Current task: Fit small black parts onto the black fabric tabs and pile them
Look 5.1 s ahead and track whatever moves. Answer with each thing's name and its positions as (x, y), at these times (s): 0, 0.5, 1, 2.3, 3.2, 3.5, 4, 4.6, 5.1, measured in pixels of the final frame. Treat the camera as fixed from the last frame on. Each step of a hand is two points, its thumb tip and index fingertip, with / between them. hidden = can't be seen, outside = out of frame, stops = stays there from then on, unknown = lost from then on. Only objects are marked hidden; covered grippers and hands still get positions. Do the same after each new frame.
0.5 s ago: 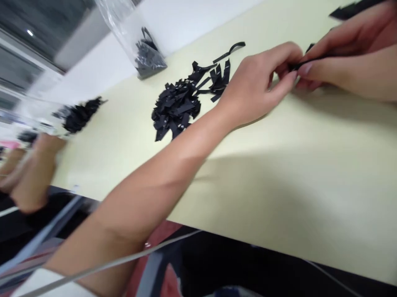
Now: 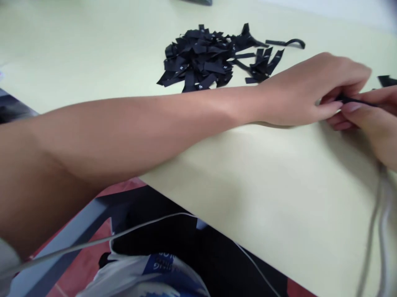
black fabric tab: (347, 99) (333, 95) (343, 116) (339, 90) (357, 87) (353, 90) (353, 91) (346, 90) (355, 83)
left hand: (337, 95)/(339, 108) (326, 105)/(331, 112) (321, 99)/(319, 106) (332, 72)/(336, 69) (349, 81)/(347, 84) (337, 86)/(347, 83) (349, 89)/(343, 94) (342, 89)/(360, 89) (343, 63)/(334, 72)

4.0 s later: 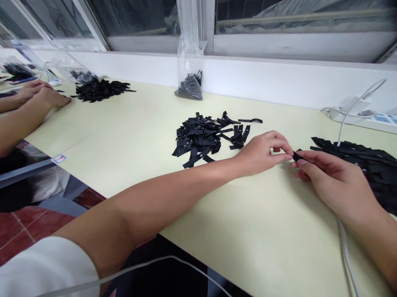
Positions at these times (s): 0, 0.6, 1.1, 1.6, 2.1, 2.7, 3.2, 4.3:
black fabric tab: (297, 157) (293, 156) (296, 152) (273, 134) (291, 149) (289, 147) (288, 147) (297, 163)
left hand: (293, 157)/(292, 159) (289, 156)/(299, 157) (284, 144)/(282, 147) (274, 135)/(273, 137) (289, 149)/(287, 154) (288, 149)/(287, 151) (288, 148)/(286, 150) (290, 159)/(293, 162)
right hand: (298, 163)/(294, 156) (296, 164)/(291, 157) (294, 163)/(293, 156) (290, 166)/(279, 162) (292, 168)/(287, 168) (297, 169)/(293, 170) (298, 169)/(292, 171) (298, 159)/(299, 153)

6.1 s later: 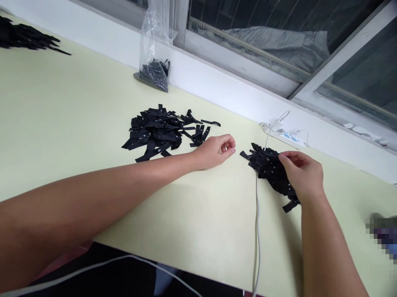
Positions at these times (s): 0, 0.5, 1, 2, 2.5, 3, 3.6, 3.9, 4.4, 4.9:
black fabric tab: hidden hidden hidden (236, 137) (237, 154) (239, 158) (235, 159) (236, 164) (237, 162) (239, 160)
left hand: (235, 151)/(233, 150) (230, 152)/(227, 151) (224, 149)/(226, 151) (230, 148)/(238, 138) (233, 154)/(238, 156) (233, 159)/(236, 162) (236, 162)/(241, 163) (231, 160)/(237, 163) (227, 160)/(237, 163) (228, 155)/(239, 158)
right hand: (279, 157)/(279, 157) (291, 159)/(292, 157) (266, 155)/(264, 154) (260, 157)/(258, 156) (241, 158)/(243, 152) (243, 156)/(239, 158) (239, 159)/(241, 158) (236, 159)/(238, 156) (236, 162)/(231, 158) (236, 160)/(232, 154)

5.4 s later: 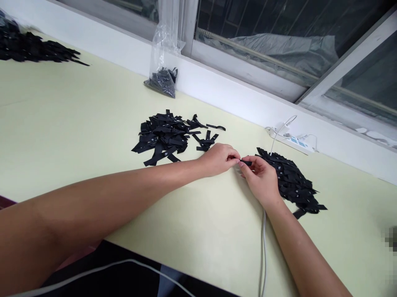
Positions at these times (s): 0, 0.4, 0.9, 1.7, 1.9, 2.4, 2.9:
left hand: (237, 160)/(241, 163) (242, 159)/(239, 163) (235, 151)/(240, 148) (237, 155)/(239, 155) (238, 155)/(241, 156) (237, 154)/(242, 153) (240, 159)/(243, 162)
right hand: (239, 163)/(241, 160) (240, 165)/(240, 167) (246, 161)/(245, 161) stops

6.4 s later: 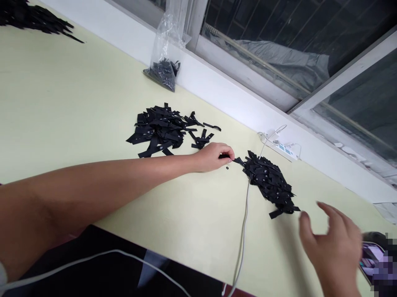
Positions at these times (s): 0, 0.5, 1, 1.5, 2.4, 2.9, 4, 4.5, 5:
black fabric tab: (233, 158) (232, 157) (236, 160) (239, 161) (233, 160) (235, 155) (237, 159) (237, 161) (232, 148)
left hand: (229, 160)/(232, 162) (230, 158)/(232, 158) (231, 160)/(233, 160) (232, 160)/(233, 162) (231, 160)/(233, 162) (230, 154)/(231, 156) (229, 157)/(230, 158) (230, 157)/(230, 159) (228, 149)/(228, 150)
right hand: (304, 213)/(321, 200) (232, 161)/(233, 153) (237, 161)/(238, 162) (242, 162)/(243, 162) (234, 164)/(234, 162) (230, 171)/(226, 169) unknown

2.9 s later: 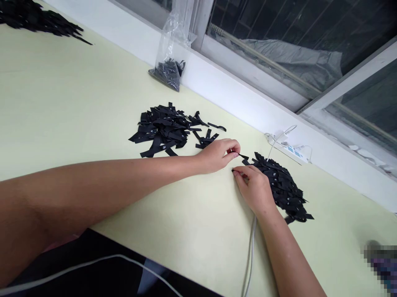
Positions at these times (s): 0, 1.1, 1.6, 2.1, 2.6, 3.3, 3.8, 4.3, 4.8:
black fabric tab: (242, 156) (244, 160) (245, 162) (239, 148) (240, 150) (241, 152) (242, 156) (243, 160) (243, 171)
left hand: (237, 154)/(237, 157) (236, 157)/(236, 159) (236, 158)/(237, 160) (234, 150)/(234, 151) (235, 151)/(235, 152) (235, 153)/(236, 154) (237, 155)/(237, 157) (238, 159)/(239, 161) (240, 171)/(241, 174)

